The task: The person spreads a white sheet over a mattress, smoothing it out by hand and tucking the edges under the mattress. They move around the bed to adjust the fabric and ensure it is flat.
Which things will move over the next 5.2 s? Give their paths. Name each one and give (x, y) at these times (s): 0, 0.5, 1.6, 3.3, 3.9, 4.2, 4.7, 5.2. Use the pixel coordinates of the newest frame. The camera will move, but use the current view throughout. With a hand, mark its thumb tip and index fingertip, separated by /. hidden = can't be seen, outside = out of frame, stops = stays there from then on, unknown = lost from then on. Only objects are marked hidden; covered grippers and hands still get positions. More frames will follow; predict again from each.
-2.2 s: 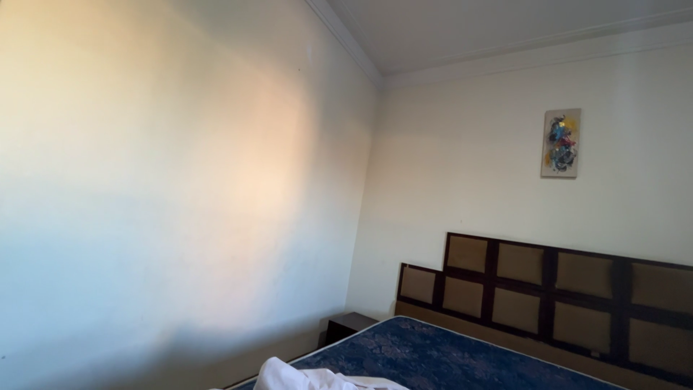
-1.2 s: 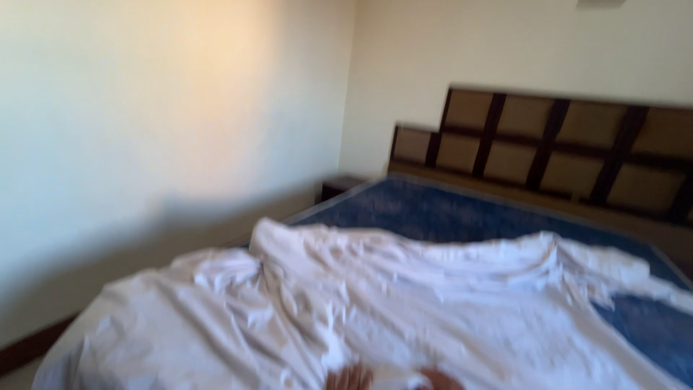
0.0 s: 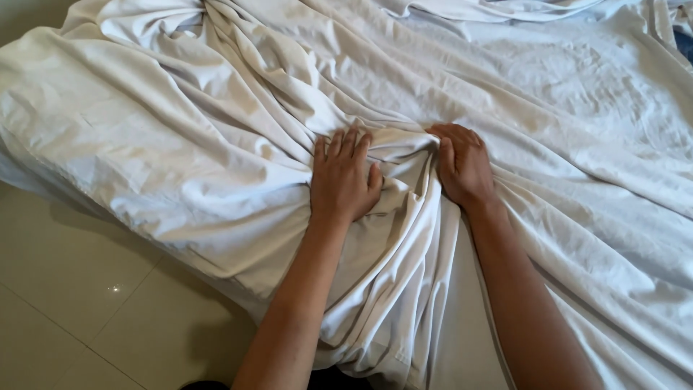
white bed sheet: (395, 92) (391, 88) (456, 237) (679, 297) outside outside outside (595, 188)
left hand: (375, 167)/(366, 134) (376, 169)/(366, 134) (365, 287)/(354, 246) outside outside outside outside outside
right hand: (444, 139)/(432, 131) (430, 158)/(433, 131) (436, 294)/(451, 253) unknown

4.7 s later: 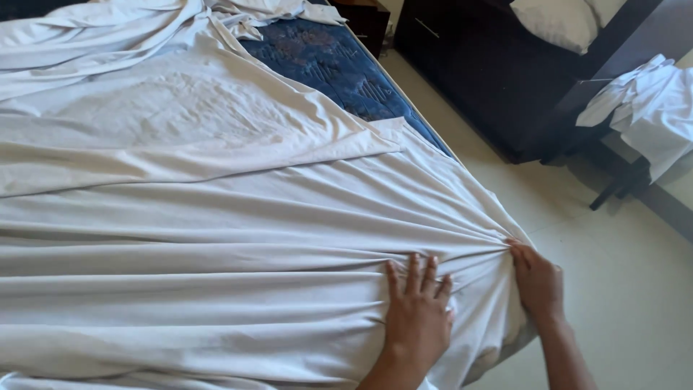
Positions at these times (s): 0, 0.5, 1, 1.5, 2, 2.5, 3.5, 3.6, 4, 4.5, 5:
white bed sheet: (184, 184) (191, 189) (118, 197) (83, 203) (6, 211) (13, 209) (18, 227) (52, 237) (27, 217) stops
left hand: (453, 312)/(448, 273) (491, 300)/(480, 257) (432, 296)/(430, 260) (228, 294)/(214, 256) outside outside outside outside outside unknown
right hand: (514, 250)/(510, 242) (530, 235)/(531, 234) unknown

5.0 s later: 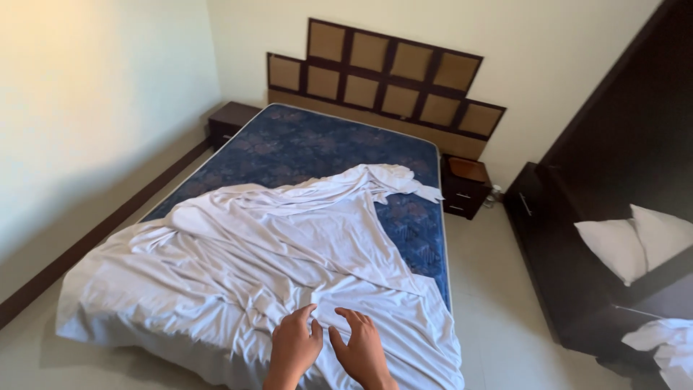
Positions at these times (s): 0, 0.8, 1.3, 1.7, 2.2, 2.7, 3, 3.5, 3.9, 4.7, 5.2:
left hand: (316, 320)/(313, 304) (466, 296)/(459, 283) (475, 282)/(471, 268) (480, 255)/(476, 243) (515, 226)/(510, 216) (525, 229)/(517, 218) (516, 227)/(508, 216) (506, 214)/(498, 205) (501, 189)/(492, 181) (474, 151)/(466, 144) (446, 137)/(439, 131)
right hand: (332, 328)/(338, 309) (473, 313)/(473, 294) (488, 294)/(488, 275) (503, 270)/(505, 254) (533, 239)/(533, 223) (542, 239)/(540, 219) (538, 237)/(536, 218) (518, 222)/(515, 205) (510, 195)/(505, 179) (486, 155)/(483, 142) (459, 133)/(455, 122)

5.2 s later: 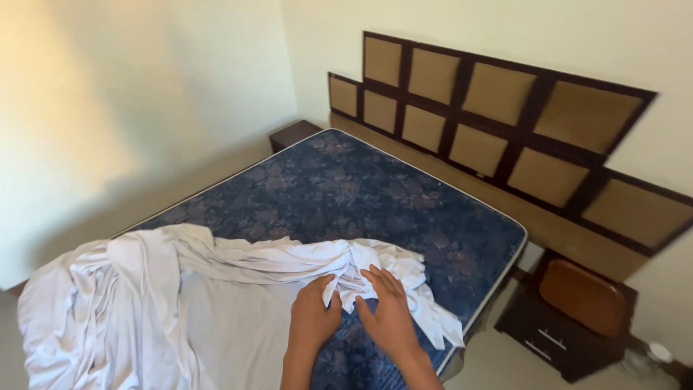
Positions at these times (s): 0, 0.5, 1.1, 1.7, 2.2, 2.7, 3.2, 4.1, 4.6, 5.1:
white bed sheet: (189, 320) (189, 320) (189, 320) (189, 320) (189, 320) (239, 365) (243, 360) (245, 372) stops
left hand: (337, 294)/(333, 276) (347, 265)/(339, 247) (282, 278)/(272, 264) (267, 292)/(257, 280) (295, 352)/(278, 340) (304, 356)/(288, 349) (308, 359)/(292, 352) (303, 354)/(285, 345) (320, 362)/(298, 357) (339, 369)/(313, 365)
right hand: (359, 300)/(364, 272) (370, 264)/(368, 240) (315, 269)/(310, 243) (311, 276)/(285, 256) (322, 317)/(300, 307) (314, 335)/(302, 329) (312, 339)/(306, 331) (312, 338)/(304, 330) (325, 343)/(319, 337) (341, 352)/(336, 351)

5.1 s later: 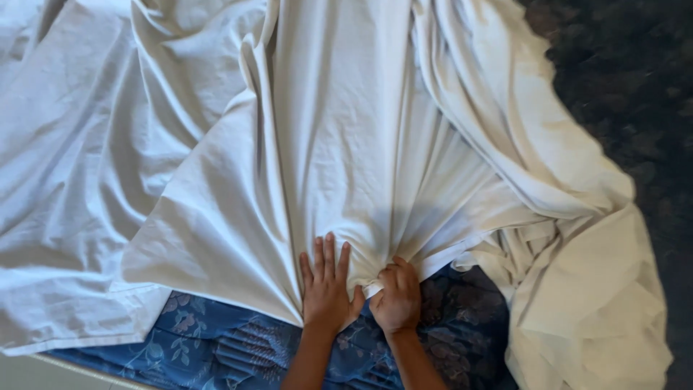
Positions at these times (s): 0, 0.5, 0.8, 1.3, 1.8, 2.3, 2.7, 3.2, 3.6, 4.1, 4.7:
white bed sheet: (292, 125) (302, 149) (301, 149) (272, 165) (251, 157) (282, 151) (281, 173) (307, 196) (309, 212) (313, 223) (316, 252)
left hand: (358, 284)/(343, 239) (358, 284)/(353, 242) (368, 310)/(368, 269) (370, 333)/(363, 284) (271, 300)/(247, 266) (265, 303)/(245, 272) (262, 303)/(240, 273) (265, 351)/(233, 321) outside/(241, 360) outside/(243, 379) (373, 354)/(357, 308)
right hand: (385, 280)/(383, 269) (391, 281)/(387, 265) (400, 307)/(397, 291) (395, 328)/(396, 295) (292, 347)/(298, 302) (295, 343)/(297, 303) (298, 343)/(288, 312) (305, 380)/(302, 351) outside/(309, 376) outside (385, 349)/(386, 311)

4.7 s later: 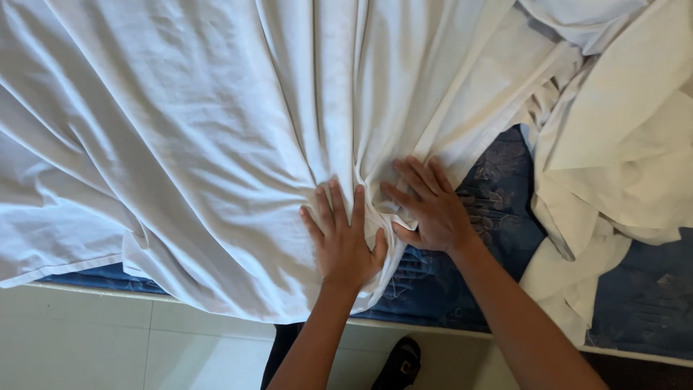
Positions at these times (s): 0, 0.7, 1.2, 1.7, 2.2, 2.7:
white bed sheet: (281, 103) (312, 98) (300, 92) (303, 93) (326, 115) (363, 123)
left hand: (380, 230)/(354, 186) (375, 226)/(357, 188) (377, 224)/(360, 184) (378, 224)/(360, 184) (379, 230)/(360, 188) (409, 248)/(381, 207)
right hand: (393, 224)/(387, 183) (394, 219)/(384, 187) (393, 209)/(384, 179) (393, 209)/(387, 178) (415, 205)/(399, 184) (453, 227)/(430, 209)

